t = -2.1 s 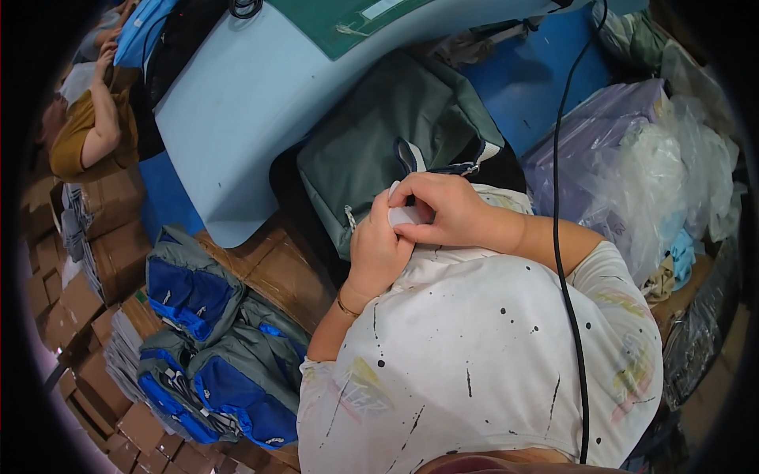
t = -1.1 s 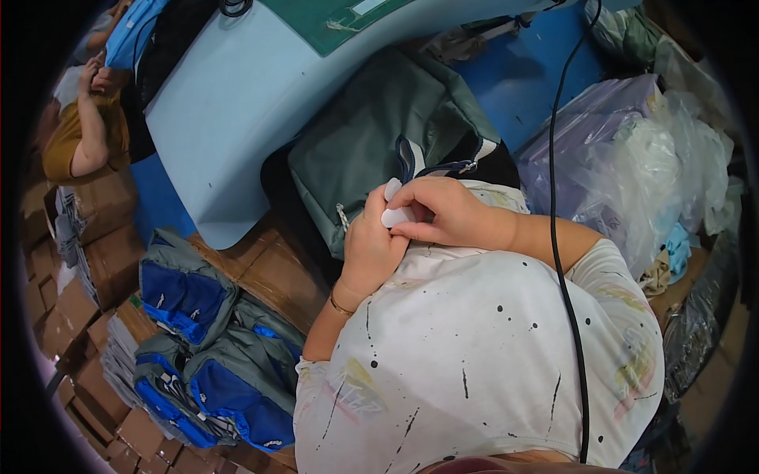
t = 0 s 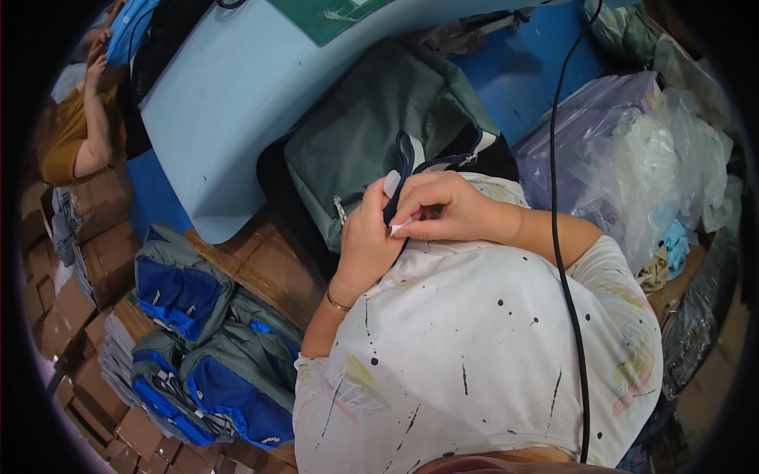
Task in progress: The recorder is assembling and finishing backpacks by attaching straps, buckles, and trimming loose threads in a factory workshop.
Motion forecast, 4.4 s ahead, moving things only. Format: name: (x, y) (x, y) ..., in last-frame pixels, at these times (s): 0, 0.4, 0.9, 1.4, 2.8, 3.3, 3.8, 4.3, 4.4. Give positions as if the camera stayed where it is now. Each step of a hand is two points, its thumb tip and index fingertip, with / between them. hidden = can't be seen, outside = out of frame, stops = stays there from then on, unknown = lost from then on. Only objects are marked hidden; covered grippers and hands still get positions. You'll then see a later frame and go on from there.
white plastic strap tie: (396, 223) (396, 195) (397, 194) (396, 197) (402, 195) (395, 203) (397, 215) (403, 223) (404, 221)
left hand: (410, 216)/(392, 180) (397, 199)/(391, 181) (384, 193)/(388, 184) (382, 199)/(382, 188) (389, 199)/(388, 187) (377, 208)/(376, 194) (381, 218)/(377, 205) (383, 225)/(384, 213) (384, 226)/(386, 213)
right hand: (405, 234)/(400, 226) (402, 201)/(403, 200) (397, 192)/(402, 196) (397, 194)/(399, 194) (407, 192)/(417, 173) (401, 192)/(403, 175) (395, 199)/(391, 183) (391, 212)/(391, 194) (392, 211)/(395, 190)

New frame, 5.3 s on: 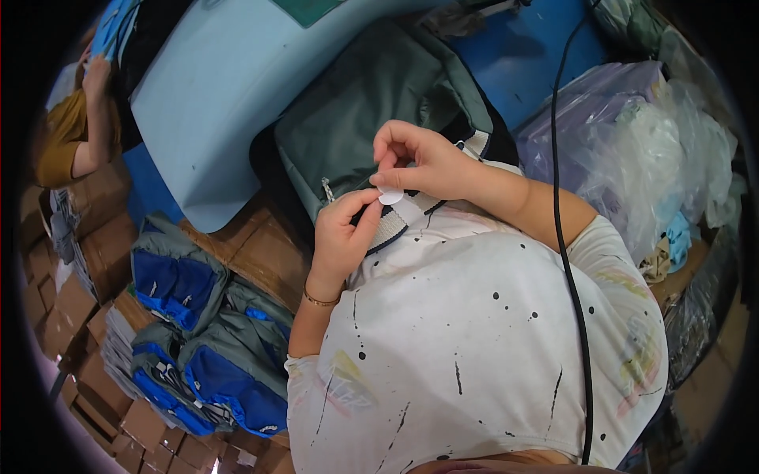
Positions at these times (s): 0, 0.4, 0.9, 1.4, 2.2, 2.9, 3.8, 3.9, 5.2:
white plastic strap tie: (397, 201) (402, 193) (404, 207) (403, 199) (419, 223) (404, 200) (407, 191) (406, 191) (406, 197)
left hand: (378, 208)/(380, 197) (384, 210)/(376, 180) (385, 217)/(375, 166) (390, 206)/(387, 198) (412, 210)/(390, 168) (387, 204)/(388, 196) (392, 201)/(392, 191) (392, 202)/(392, 192) (385, 203)/(389, 189)
right hand: (378, 184)/(383, 165) (382, 172)/(391, 153) (386, 187)/(386, 171) (384, 182)/(402, 184) (386, 205)/(390, 201) (381, 182)/(395, 183) (379, 163)/(399, 171) (379, 163)/(399, 171) (380, 166)/(395, 165)

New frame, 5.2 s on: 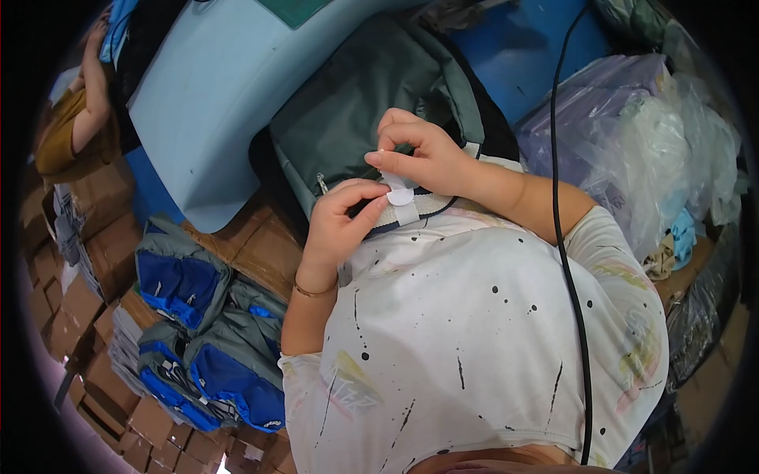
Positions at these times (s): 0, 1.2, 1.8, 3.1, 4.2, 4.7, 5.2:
gray-green and blue backpack: (370, 107) (372, 107) (370, 108) (366, 111) (362, 110) (368, 100) (252, 97)
white plastic strap tie: (401, 196) (406, 205) (400, 193) (395, 165) (380, 152) (374, 153) (237, 215)
left hand: (381, 202)/(384, 187) (407, 214)/(400, 183) (396, 200)/(386, 182) (380, 226)/(365, 187) (368, 164)/(353, 121) (367, 164)/(363, 139) (263, 199)/(229, 183)
right hand: (373, 165)/(389, 163) (368, 186)/(379, 179) (404, 201)/(409, 188) (454, 97)/(442, 76) (456, 103)/(441, 107) (454, 124)/(435, 99) (462, 131)/(437, 106)

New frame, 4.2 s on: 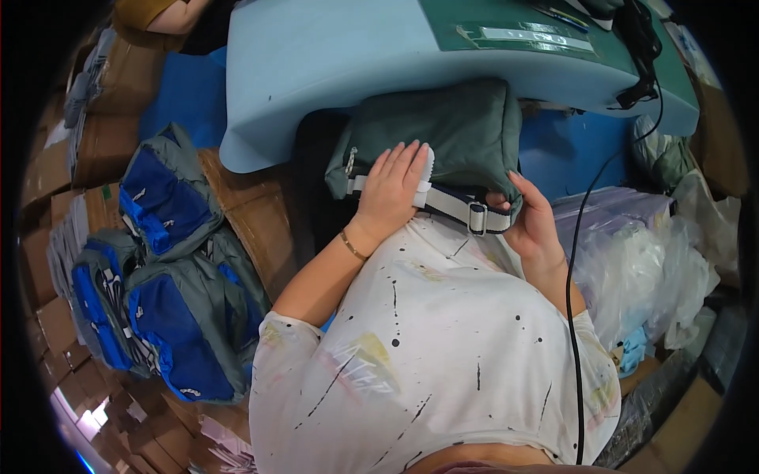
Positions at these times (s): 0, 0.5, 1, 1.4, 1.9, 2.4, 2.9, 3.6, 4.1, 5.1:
gray-green and blue backpack: (436, 142) (447, 137) (357, 76) (348, 84) (359, 75) (356, 58) (356, 59) (360, 35) (366, 27) (369, 30)
white plastic strap tie: (423, 184) (419, 182) (274, 166) (293, 158) (286, 155) (307, 137) (318, 149) (330, 115) (398, 115) (398, 115)
left hand: (411, 188)/(425, 146) (410, 187)/(421, 165) (320, 165)/(296, 132) (312, 138)/(316, 124) (291, 148)/(303, 123) (338, 121)/(331, 106) (345, 129)/(331, 115) (323, 88)/(322, 70) (371, 136)/(375, 132) (367, 75)/(365, 70)
right hand: (514, 174)/(501, 172) (513, 187)/(501, 163) (517, 195)/(507, 168) (467, 172)/(458, 157) (464, 116)/(459, 96) (472, 74)/(459, 67) (438, 131)/(435, 117) (457, 88)/(461, 62) (547, 23)/(552, 12) (568, 39)/(564, 29)

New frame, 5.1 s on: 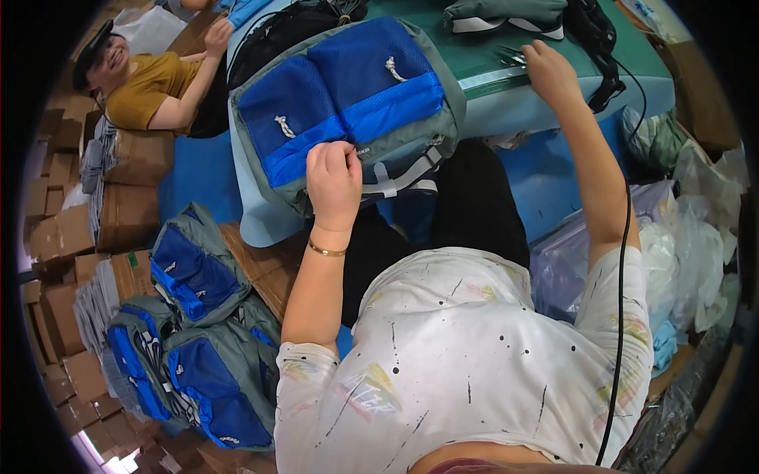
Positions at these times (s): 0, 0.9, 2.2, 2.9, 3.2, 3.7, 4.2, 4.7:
thread snips: (516, 57) (404, 159) (395, 160) (387, 161) (385, 159) (386, 159) (384, 158) (379, 152)
right hand: (527, 62)/(522, 53) (403, 177)/(398, 158) (396, 175)/(397, 156) (385, 166)/(391, 169) (384, 165)/(389, 167) (390, 165)/(389, 165) (387, 163)/(388, 167) (390, 152)/(386, 161)

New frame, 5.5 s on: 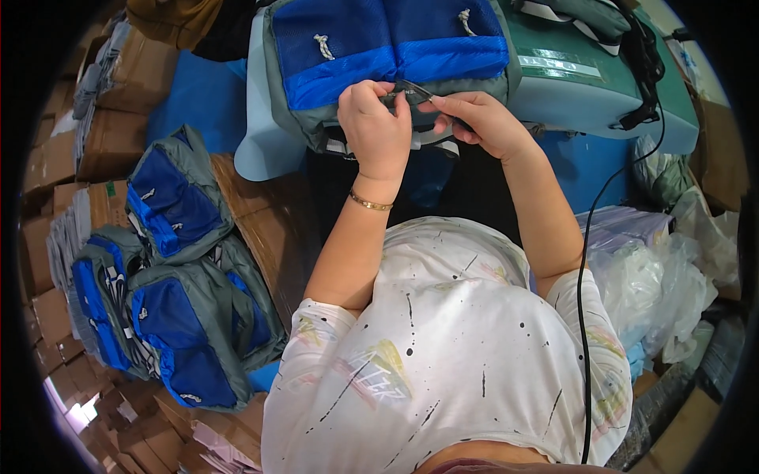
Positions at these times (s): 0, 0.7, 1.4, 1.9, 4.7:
thread snips: (426, 95) (453, 68) (454, 39) (453, 37) (426, 91)
left hand: (400, 94)/(384, 91) (388, 80)/(392, 59) (369, 95)/(393, 79) (371, 96)/(397, 84) (366, 96)/(390, 77)
right hand: (437, 98)/(424, 111) (441, 87)/(456, 61) (446, 52)/(455, 29) (444, 52)/(454, 30) (430, 107)/(432, 84)

